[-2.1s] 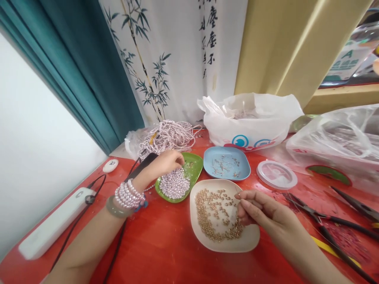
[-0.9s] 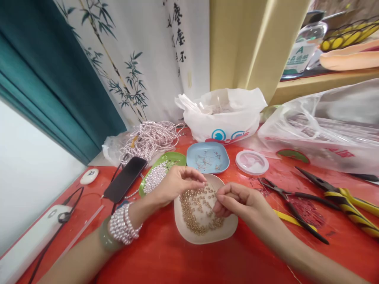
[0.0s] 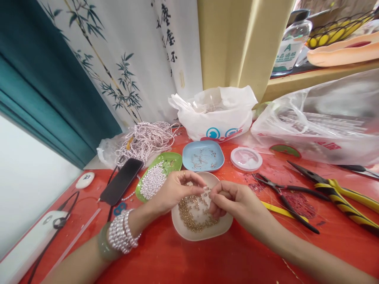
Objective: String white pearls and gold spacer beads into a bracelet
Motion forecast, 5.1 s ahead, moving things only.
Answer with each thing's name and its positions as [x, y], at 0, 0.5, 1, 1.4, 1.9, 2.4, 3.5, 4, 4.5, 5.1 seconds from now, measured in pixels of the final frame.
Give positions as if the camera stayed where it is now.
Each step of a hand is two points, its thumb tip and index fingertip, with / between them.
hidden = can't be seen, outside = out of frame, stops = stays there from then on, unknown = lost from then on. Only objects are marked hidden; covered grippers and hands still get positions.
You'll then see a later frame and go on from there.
left hand: [206, 192]/[205, 185] [187, 187]/[191, 193] [186, 198]/[188, 205] [203, 193]/[203, 194] [204, 187]/[203, 187] [204, 187]/[204, 189] [206, 187]/[204, 188] [202, 183]/[203, 183] [199, 200]/[200, 203] [206, 187]/[204, 185]
right hand: [211, 197]/[213, 204] [209, 190]/[210, 196] [209, 190]/[210, 198] [208, 193]/[210, 202] [211, 200]/[212, 205] [211, 201]/[213, 205] [208, 195]/[210, 203] [208, 193]/[210, 205] [214, 186]/[216, 198] [212, 188]/[216, 201]

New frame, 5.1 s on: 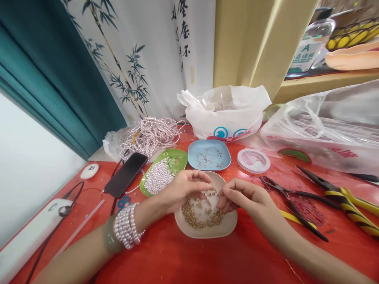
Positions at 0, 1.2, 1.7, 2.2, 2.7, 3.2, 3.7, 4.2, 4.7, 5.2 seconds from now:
pearl and gold bead bracelet strand: [222, 189] [220, 191] [221, 195] [220, 194] [218, 194] [216, 192] [216, 192] [222, 194] [221, 195] [219, 198]
white pearl: hidden hidden [210, 182] [213, 185] [214, 187] [216, 191] hidden hidden hidden hidden
left hand: [213, 186]/[211, 184] [169, 156]/[171, 159] [211, 183]/[212, 182] [214, 184]/[210, 185] [216, 188]/[212, 186] [217, 192]/[214, 187] [215, 190]/[213, 192] [202, 195]/[204, 199] [210, 191]/[210, 191] [214, 187]/[213, 187]
right hand: [221, 188]/[224, 201] [221, 189]/[223, 201] [220, 196]/[224, 210] [219, 199]/[221, 208] [217, 196]/[220, 206] [215, 192]/[215, 202] [216, 195]/[213, 199] [222, 193]/[224, 201] [222, 196]/[224, 206] [219, 202]/[222, 209]

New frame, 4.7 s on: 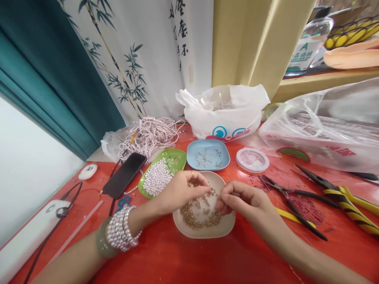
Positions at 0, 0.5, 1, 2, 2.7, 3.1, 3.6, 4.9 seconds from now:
pearl and gold bead bracelet strand: [220, 195] [218, 198] [218, 198] [216, 197] outside outside outside [219, 175]
left hand: [209, 190]/[209, 191] [213, 187]/[212, 187] [213, 187]/[213, 188] [216, 196]/[214, 192] [232, 199]/[230, 204] [230, 176]/[230, 168] [285, 241]/[294, 252] [206, 166]/[203, 166]
right hand: [221, 196]/[223, 206] [218, 202]/[221, 209] [219, 202]/[222, 208] [217, 199]/[220, 207] [230, 206]/[227, 219] [235, 186]/[234, 202] [323, 132]/[309, 148] [230, 188]/[226, 201]

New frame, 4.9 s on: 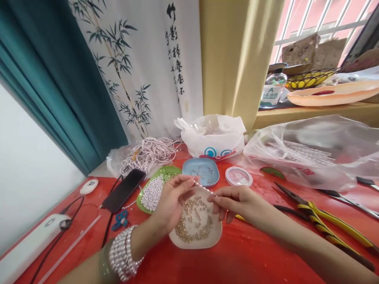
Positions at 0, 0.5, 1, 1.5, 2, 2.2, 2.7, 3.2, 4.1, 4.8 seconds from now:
pearl and gold bead bracelet strand: [204, 189] [202, 187] [198, 195] [205, 199] [206, 201] [206, 200] [207, 201] [207, 202] [207, 197] [209, 197]
left hand: [194, 181]/[192, 181] [187, 173]/[189, 173] [189, 176]/[191, 175] [207, 200]/[214, 199] [209, 201]/[213, 200] [209, 201]/[211, 200] [208, 200]/[210, 199] [209, 202]/[213, 201] [204, 199]/[208, 201] [209, 203]/[213, 197]
right hand: [213, 199]/[210, 211] [214, 196]/[209, 205] [210, 201]/[208, 210] [212, 203]/[207, 214] [214, 201]/[208, 212] [216, 203]/[209, 213] [219, 206]/[210, 214] [217, 205]/[209, 217] [213, 202]/[204, 194] [222, 202]/[216, 207]

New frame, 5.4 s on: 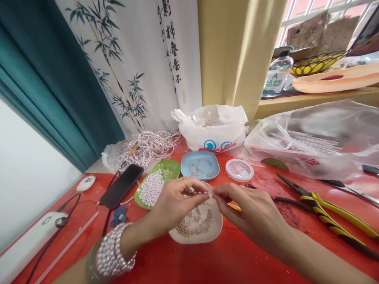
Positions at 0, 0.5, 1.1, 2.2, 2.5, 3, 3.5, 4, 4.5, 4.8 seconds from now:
pearl and gold bead bracelet strand: [209, 193] [208, 195] [209, 196] [207, 195] [206, 192] [205, 192] [204, 191] [188, 187] [205, 236] [201, 278]
left hand: [208, 196]/[210, 193] [209, 196]/[208, 194] [209, 194]/[206, 193] [210, 196]/[208, 194] [210, 196]/[210, 187] [206, 193]/[210, 191] [208, 193]/[211, 183] [191, 178]/[201, 169] [215, 213]/[217, 218] [222, 215]/[227, 203]
right hand: [220, 196]/[215, 200] [219, 197]/[216, 203] [220, 198]/[215, 202] [219, 197]/[212, 201] [219, 197]/[213, 197] [218, 196]/[211, 195] [217, 197]/[211, 196] [218, 189]/[216, 193] [218, 174]/[200, 187] [243, 161]/[229, 155]

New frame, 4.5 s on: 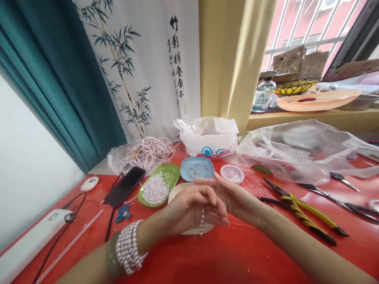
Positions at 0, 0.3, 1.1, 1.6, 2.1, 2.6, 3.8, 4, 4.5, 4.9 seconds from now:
pearl and gold bead bracelet strand: [203, 219] [199, 250] [206, 262] [211, 270] [212, 221] [217, 191] [218, 192] [217, 197] [219, 195] [217, 201]
left hand: [211, 201]/[212, 204] [215, 203]/[220, 194] outside [226, 249]/[222, 244] [213, 235]/[215, 223] [203, 206]/[205, 206] [164, 176]/[168, 177] [167, 183]/[171, 183] [171, 181]/[171, 183] [198, 191]/[198, 189]
right hand: [213, 173]/[199, 183] [233, 163]/[222, 158] outside [289, 213]/[278, 199] [266, 159]/[263, 154] [283, 140]/[277, 136] [216, 169]/[211, 164] [208, 176]/[208, 169] [212, 174]/[213, 176] [212, 177]/[213, 181]

